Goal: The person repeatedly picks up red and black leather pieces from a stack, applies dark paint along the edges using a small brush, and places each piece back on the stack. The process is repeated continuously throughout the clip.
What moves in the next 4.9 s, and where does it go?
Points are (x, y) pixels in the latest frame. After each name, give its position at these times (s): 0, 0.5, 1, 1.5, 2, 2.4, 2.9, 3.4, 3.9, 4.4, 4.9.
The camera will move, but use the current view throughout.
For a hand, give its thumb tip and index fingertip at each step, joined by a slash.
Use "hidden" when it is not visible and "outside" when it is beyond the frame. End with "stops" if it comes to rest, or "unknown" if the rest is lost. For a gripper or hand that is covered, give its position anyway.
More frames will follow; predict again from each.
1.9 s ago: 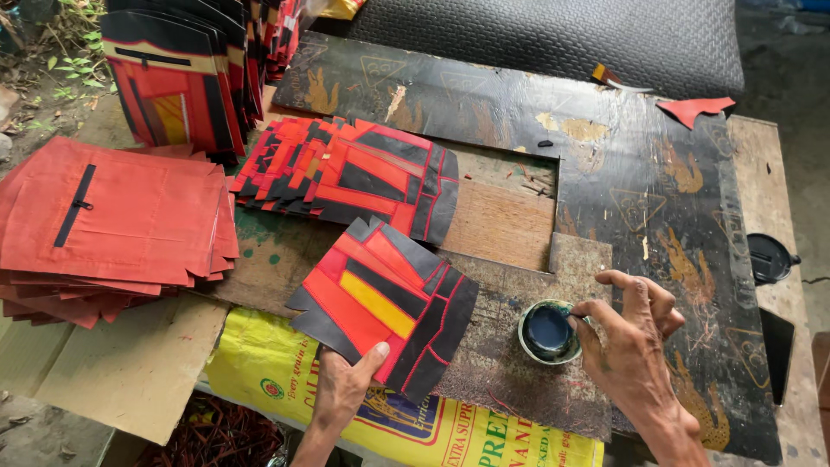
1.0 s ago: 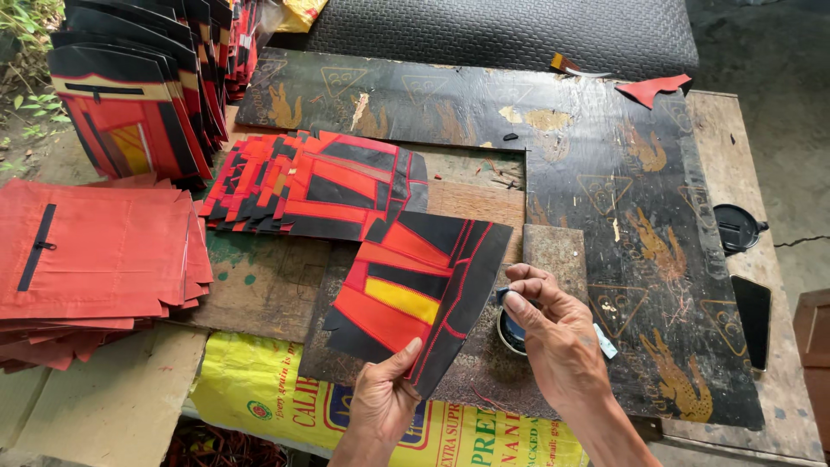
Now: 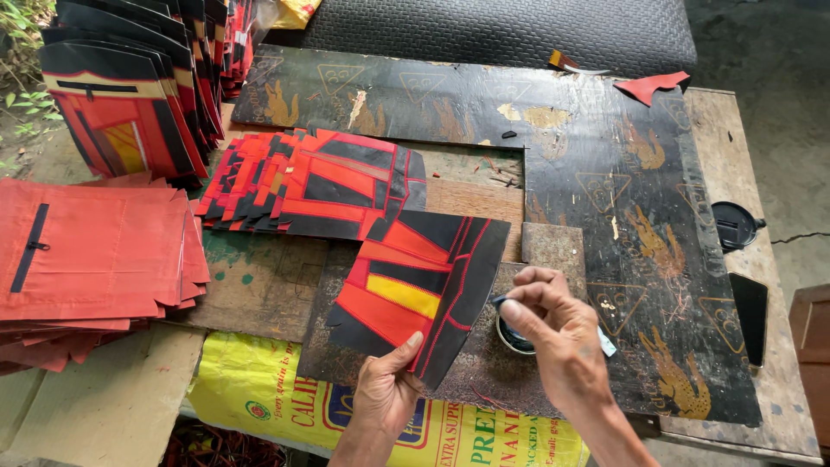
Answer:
red and black leather panel with yellow stripe: (418, 292) (421, 291) (425, 298) (425, 300) (429, 306) (432, 310) (430, 291) (434, 288) (430, 277) (433, 275) (426, 265)
small dark paint brush: (499, 301) (498, 297) (509, 287) (498, 301) (520, 275) (542, 252) (509, 281) (514, 274) (492, 308) (504, 295) (485, 316)
left hand: (409, 336)/(423, 336) (413, 339)/(426, 340) (413, 346)/(427, 344) (414, 346)/(429, 346) (413, 356)/(424, 347) (414, 358)/(423, 346) (421, 336)/(435, 335) (423, 334)/(436, 335) (425, 324)/(435, 321) (427, 321)/(438, 322) (429, 307)/(438, 310)
right hand: (508, 313)/(509, 312) (507, 306)/(506, 304) (516, 299)/(517, 295) (507, 314)/(508, 309) (534, 283)/(532, 281) (551, 263)/(553, 256) (522, 291)/(523, 288) (526, 286)/(524, 281) (504, 315)/(503, 312) (511, 307)/(511, 304) (496, 325)/(497, 322)

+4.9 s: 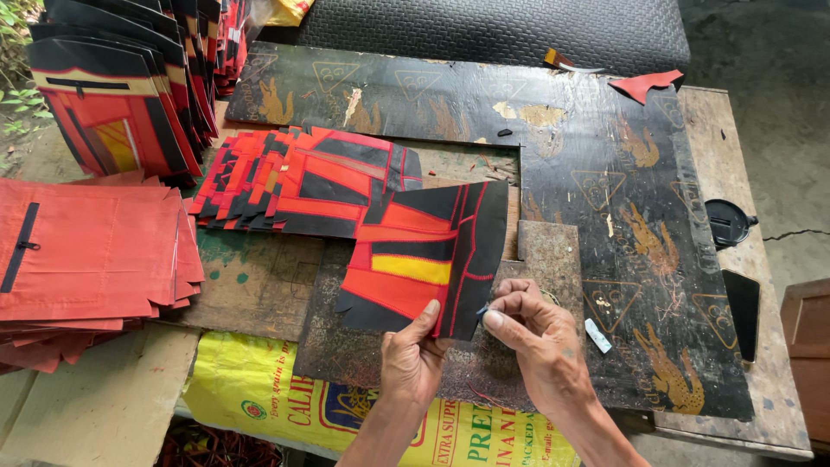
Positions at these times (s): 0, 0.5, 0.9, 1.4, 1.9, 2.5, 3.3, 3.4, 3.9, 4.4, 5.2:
red and black leather panel with yellow stripe: (423, 262) (414, 253) (422, 257) (427, 265) (423, 270) (433, 291) (430, 287) (432, 290) (334, 202) (347, 182) (352, 187)
small dark paint brush: (482, 311) (483, 326) (494, 293) (505, 279) (489, 299) (535, 251) (505, 279) (519, 266) (543, 270) (538, 291) (518, 310)
left hand: (426, 303)/(435, 306) (421, 294)/(425, 289) (426, 300)/(429, 290) (425, 311)/(436, 311) (421, 317)/(432, 317) (417, 339)/(432, 337) (416, 334)/(432, 331) (415, 340)/(429, 334) (354, 247)/(347, 235) (360, 213)/(354, 207) (359, 230)/(354, 235)
right hand: (493, 320)/(494, 318) (487, 336)/(491, 334) (499, 303)/(499, 302) (512, 290)/(512, 287) (496, 307)/(496, 307) (545, 259)/(546, 256) (514, 289)/(514, 285) (527, 276)/(527, 273) (550, 277)/(551, 276) (535, 298)/(541, 292) (526, 316)/(517, 310)

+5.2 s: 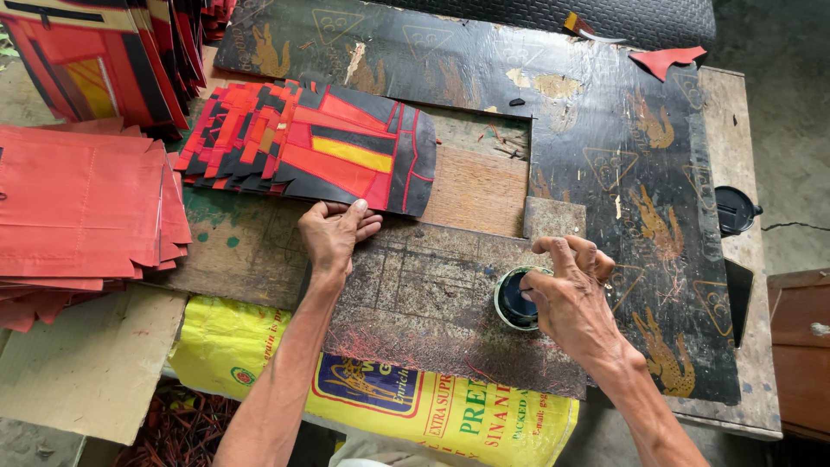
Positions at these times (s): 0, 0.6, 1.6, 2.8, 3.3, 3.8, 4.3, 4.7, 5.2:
red and black leather panel with small orange patch: (58, 205) (58, 205) (275, 245) (307, 305) (298, 305) (313, 294) (313, 317) (394, 241) (428, 232)
small dark paint brush: (527, 292) (530, 283) (530, 283) (532, 289) (532, 288) (531, 293) (539, 293) (533, 276) (503, 275)
left hand: (361, 199)/(355, 204) (247, 208)/(232, 204) (297, 317)/(304, 297) (281, 343)/(282, 328) (310, 361)/(304, 336) (309, 352)/(312, 337) (309, 367)/(306, 336) (396, 300)/(392, 292) (436, 284)/(432, 268)
right hand: (535, 298)/(526, 291) (534, 294)/(533, 284) (529, 294)/(532, 284) (535, 301)/(534, 285) (536, 298)/(531, 287) (535, 304)/(531, 293) (541, 302)/(539, 291) (540, 284)/(539, 281) (517, 281)/(513, 275)

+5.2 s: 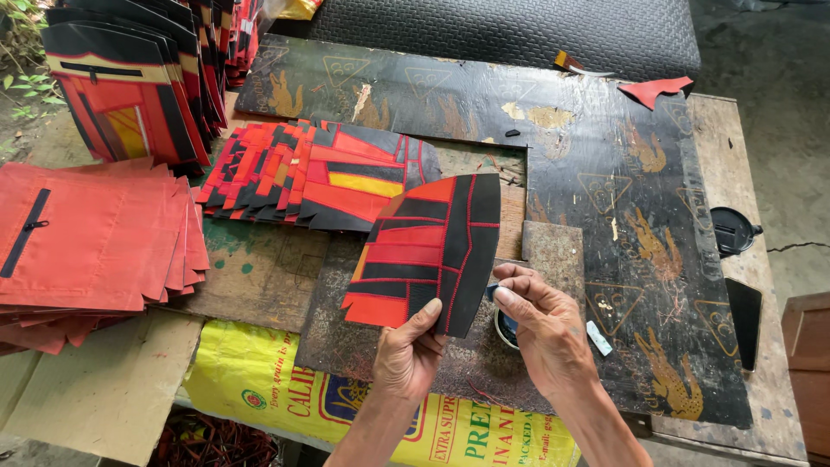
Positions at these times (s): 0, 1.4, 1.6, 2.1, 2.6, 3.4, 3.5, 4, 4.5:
red and black leather panel with small orange patch: (425, 254) (435, 268) (436, 269) (437, 274) (444, 288) (441, 291) (443, 292) (443, 298) (444, 299)
small dark paint brush: (493, 292) (513, 272) (506, 280) (512, 271) (525, 264) (508, 284) (512, 278) (527, 262) (531, 256)
left hand: (431, 302)/(428, 287) (431, 321)/(431, 299) (432, 321)/(432, 301) (430, 325)/(431, 299) (425, 341)/(434, 324) (416, 343)/(426, 338) (417, 344)/(427, 339) (417, 350)/(425, 350) (417, 351)/(422, 347)
right hand: (506, 297)/(502, 292) (520, 285)/(520, 280) (516, 291)/(515, 288) (519, 284)/(519, 280) (535, 274)/(534, 269) (514, 292)/(513, 291) (518, 287)/(517, 287) (537, 271)/(536, 267) (545, 261)/(543, 253)

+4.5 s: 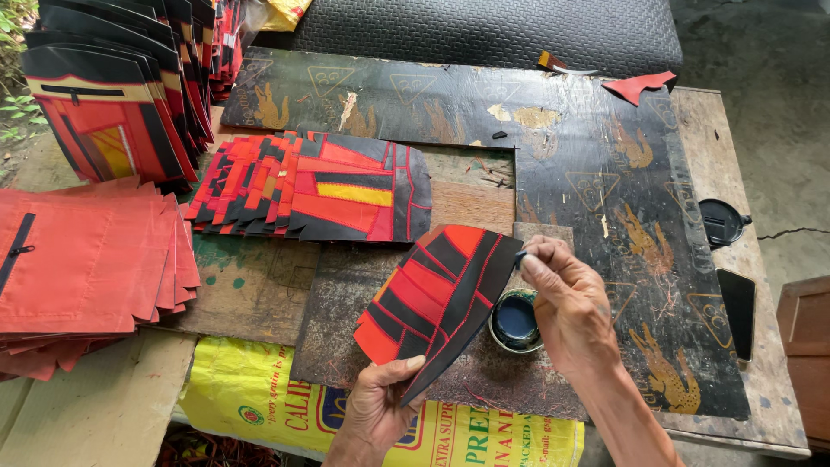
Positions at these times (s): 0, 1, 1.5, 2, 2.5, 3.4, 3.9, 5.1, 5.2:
red and black leather panel with small orange patch: (437, 305) (438, 305) (430, 293) (428, 287) (426, 283) (415, 273) (417, 250) (365, 170) (366, 180)
small dark paint brush: (520, 258) (530, 250) (500, 285) (535, 252) (498, 277) (519, 268) (471, 325) (539, 292) (537, 292)
left hand: (412, 359)/(417, 355) (413, 361)/(421, 342) (410, 348)/(419, 342) (412, 346)/(417, 322) (420, 334)/(424, 319) (415, 327)/(416, 309) (427, 299)/(422, 285) (399, 201)/(383, 184) (400, 205)/(391, 196)
right hand: (534, 263)/(532, 255) (544, 256)/(544, 251) (510, 293)/(507, 290) (545, 257)/(546, 250) (508, 286)/(510, 285) (527, 270)/(524, 270) (476, 333)/(479, 330) (544, 300)/(545, 297) (542, 300)/(543, 297)

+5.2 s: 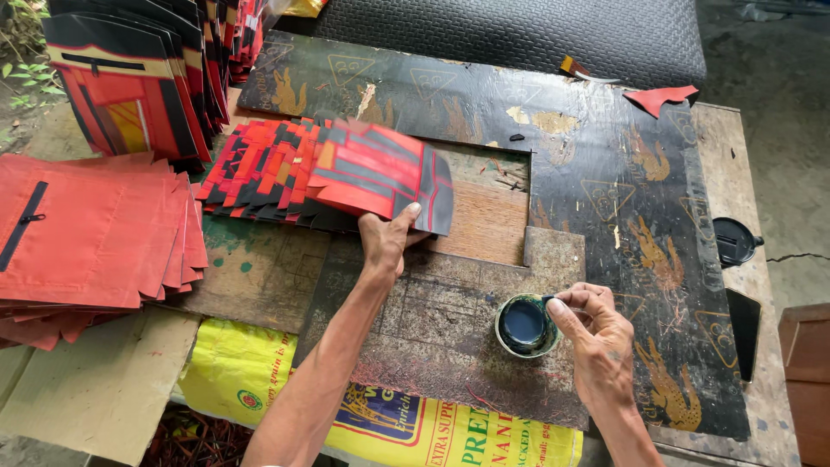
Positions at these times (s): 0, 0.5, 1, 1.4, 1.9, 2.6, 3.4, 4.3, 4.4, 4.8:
red and black leather panel with orange-red wedges: (67, 232) (67, 232) (67, 232) (67, 232) (61, 221) (350, 278) (368, 315) (408, 289) (414, 291) (423, 294)
small dark paint brush: (549, 301) (527, 316) (520, 316) (536, 304) (543, 302) (528, 313) (526, 316) (512, 299) (505, 297) (499, 297)
left hand: (415, 202)/(406, 193) (384, 233)/(389, 238) (219, 275)/(212, 260) (83, 254)/(2, 242) (8, 236)/outside (338, 359)/(309, 316) (342, 345)/(347, 322) (396, 333)/(404, 329) (403, 334)/(411, 329) (409, 337)/(418, 336)
right hand: (553, 309)/(554, 305) (531, 325)/(527, 318) (528, 325)/(521, 318) (538, 302)/(538, 293) (549, 297)/(552, 291) (532, 324)/(532, 313) (527, 325)/(527, 316) (519, 306)/(518, 303) (515, 305)/(514, 301) (511, 304)/(509, 301)

